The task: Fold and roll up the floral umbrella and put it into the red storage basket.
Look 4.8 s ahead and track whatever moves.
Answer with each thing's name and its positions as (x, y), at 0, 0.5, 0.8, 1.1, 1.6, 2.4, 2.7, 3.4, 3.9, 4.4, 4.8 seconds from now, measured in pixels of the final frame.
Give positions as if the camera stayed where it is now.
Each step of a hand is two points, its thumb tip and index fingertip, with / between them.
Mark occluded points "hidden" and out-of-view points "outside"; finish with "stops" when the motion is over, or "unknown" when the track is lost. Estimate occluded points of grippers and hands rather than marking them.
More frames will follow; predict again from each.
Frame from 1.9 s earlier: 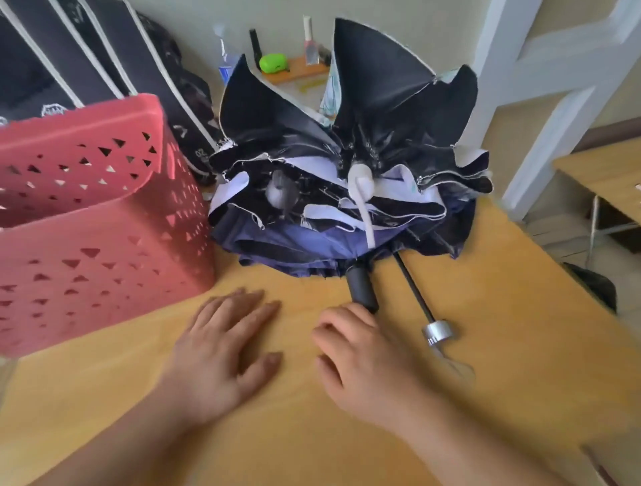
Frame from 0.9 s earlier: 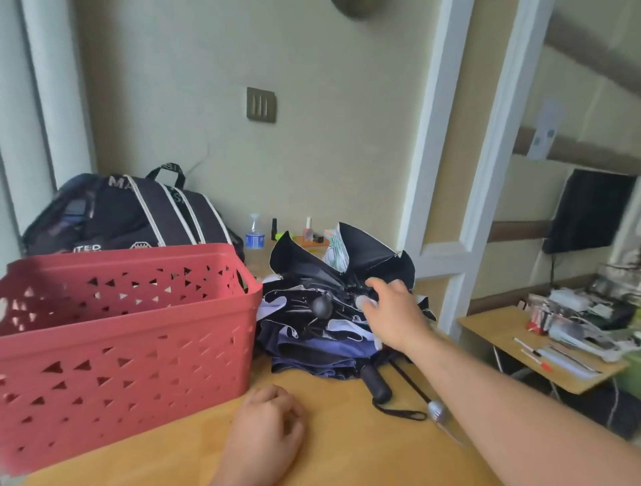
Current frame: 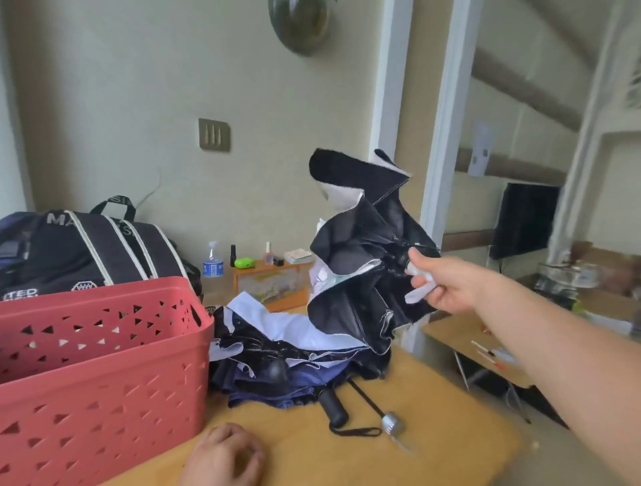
white floral umbrella with black lining: (366, 251) (402, 217) (399, 228) (384, 245) (356, 241) (273, 391) (279, 401) (305, 403) (296, 389) (308, 414) (305, 397)
left hand: (263, 465)/(261, 452) (282, 434)/(283, 441) (335, 357)/(326, 328) (333, 275)/(360, 296) (340, 344)/(338, 342) outside/(220, 463) (240, 448)/(249, 439) (309, 357)/(305, 354) outside/(313, 445) (329, 433)/(314, 389) (319, 416)/(306, 368)
right hand: (406, 251)/(406, 272) (471, 228)/(477, 247) (488, 211)/(488, 234) (477, 219)/(474, 241) (421, 259)/(426, 241) (334, 426)/(345, 414) (340, 453)/(369, 464) (375, 391)/(372, 367) (370, 466)/(376, 458) outside outside/(319, 452)

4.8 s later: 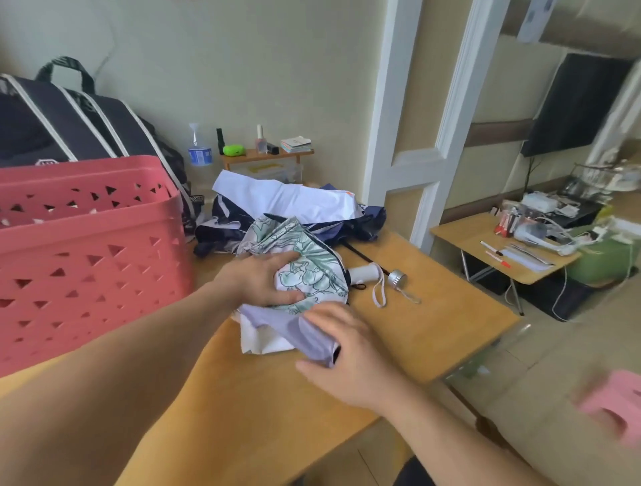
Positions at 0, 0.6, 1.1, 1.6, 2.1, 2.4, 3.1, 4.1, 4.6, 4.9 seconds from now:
white floral umbrella with black lining: (298, 281) (289, 289) (294, 306) (298, 319) (296, 310) (299, 299) (292, 293) (294, 265) (306, 272) (293, 270)
left hand: (305, 294)/(297, 254) (236, 335)/(247, 315) (245, 395)/(257, 378) (269, 416)/(269, 416) (290, 411)/(289, 381) (317, 354)/(321, 320) (321, 375)/(315, 362) (313, 287)/(311, 294) (311, 273)/(313, 282) (316, 302)/(312, 310)
right hand: (301, 360)/(298, 322) (335, 362)/(335, 312) (358, 358)/(342, 357) (368, 342)/(339, 328) (369, 303)/(356, 291) (370, 316)/(356, 313) (361, 326)/(353, 307) (330, 293)/(349, 283) (328, 337)/(314, 326) (313, 329)/(308, 302)

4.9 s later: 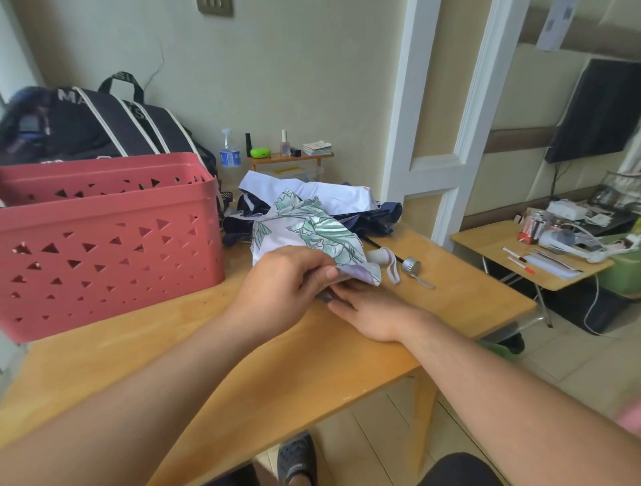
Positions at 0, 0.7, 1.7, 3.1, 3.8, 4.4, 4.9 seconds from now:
white floral umbrella with black lining: (312, 246) (310, 274) (314, 280) (314, 276) (316, 282) (312, 276) (316, 280)
left hand: (333, 267)/(330, 276) (329, 339)/(317, 298) (267, 251)/(265, 246) (288, 283)/(286, 269) (306, 329)/(304, 314) (314, 320)/(314, 318) (315, 344)/(308, 293)
right hand: (330, 302)/(326, 282) (321, 319)/(330, 286) (351, 328)/(356, 295) (360, 280)/(363, 266) (365, 335)/(374, 328) (326, 299)/(324, 288) (353, 320)/(361, 288)

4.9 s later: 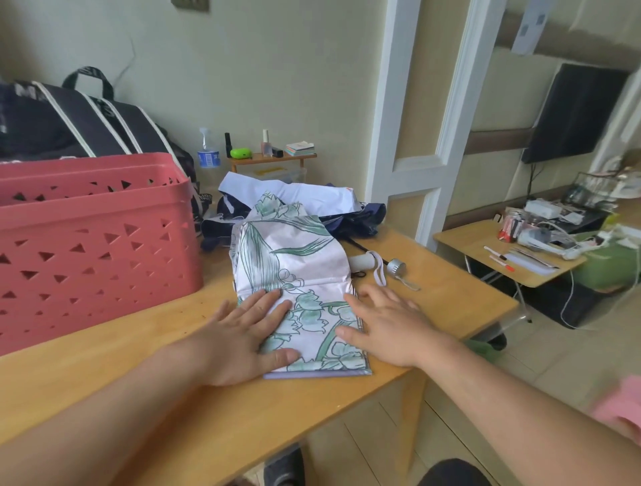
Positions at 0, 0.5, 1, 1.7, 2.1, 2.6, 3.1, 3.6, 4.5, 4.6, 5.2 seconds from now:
left hand: (297, 354)/(290, 299) (293, 369)/(275, 300) (293, 327)/(297, 296) (269, 243)/(250, 241) (251, 241)/(244, 249) (262, 268)/(242, 256) (247, 261)/(245, 261) (262, 270)/(249, 261) (274, 358)/(280, 345) (273, 363)/(276, 351) (285, 330)/(285, 288)
right hand: (337, 326)/(345, 292) (300, 339)/(308, 295) (323, 336)/(334, 293) (323, 336)/(334, 293) (327, 324)/(335, 285) (324, 268)/(329, 245) (329, 253)/(330, 244) (342, 256)/(342, 247) (287, 317)/(298, 277) (286, 330)/(302, 285) (295, 335)/(316, 286)

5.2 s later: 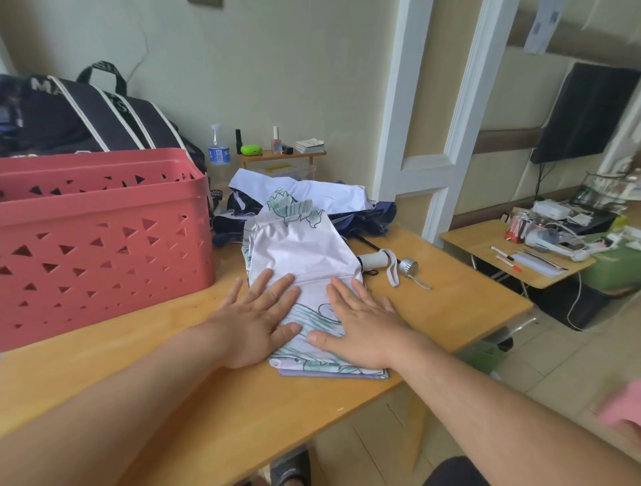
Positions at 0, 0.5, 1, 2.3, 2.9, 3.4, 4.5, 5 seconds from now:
left hand: (300, 326)/(299, 285) (297, 344)/(292, 290) (298, 344)/(292, 289) (274, 228)/(256, 214) (276, 243)/(264, 239) (273, 250)/(269, 238) (269, 237)/(258, 215) (295, 267)/(287, 254)
right hand: (311, 331)/(329, 284) (318, 300)/(310, 293) (327, 329)/(340, 283) (327, 329)/(339, 285) (341, 253)/(353, 225) (327, 229)/(328, 231) (329, 238)/(327, 235) (352, 254)/(348, 249)

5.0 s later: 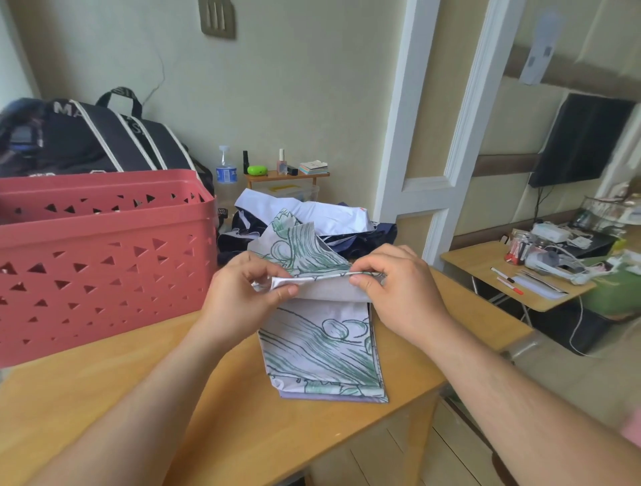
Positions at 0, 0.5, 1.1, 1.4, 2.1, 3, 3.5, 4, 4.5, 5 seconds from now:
left hand: (298, 289)/(291, 276) (291, 332)/(288, 333) (341, 347)/(331, 300) (344, 358)/(338, 301) (345, 376)/(338, 314) (288, 373)/(285, 324) (302, 348)/(300, 308) (267, 283)/(261, 291) (275, 233)/(280, 240) (269, 269)/(269, 272)
right hand: (354, 277)/(350, 272) (348, 373)/(340, 366) (363, 335)/(351, 337) (387, 315)/(366, 313) (331, 320)/(327, 292) (305, 349)/(317, 308) (312, 356)/(330, 309) (314, 358)/(332, 309) (314, 358)/(333, 308) (317, 350)/(332, 303)

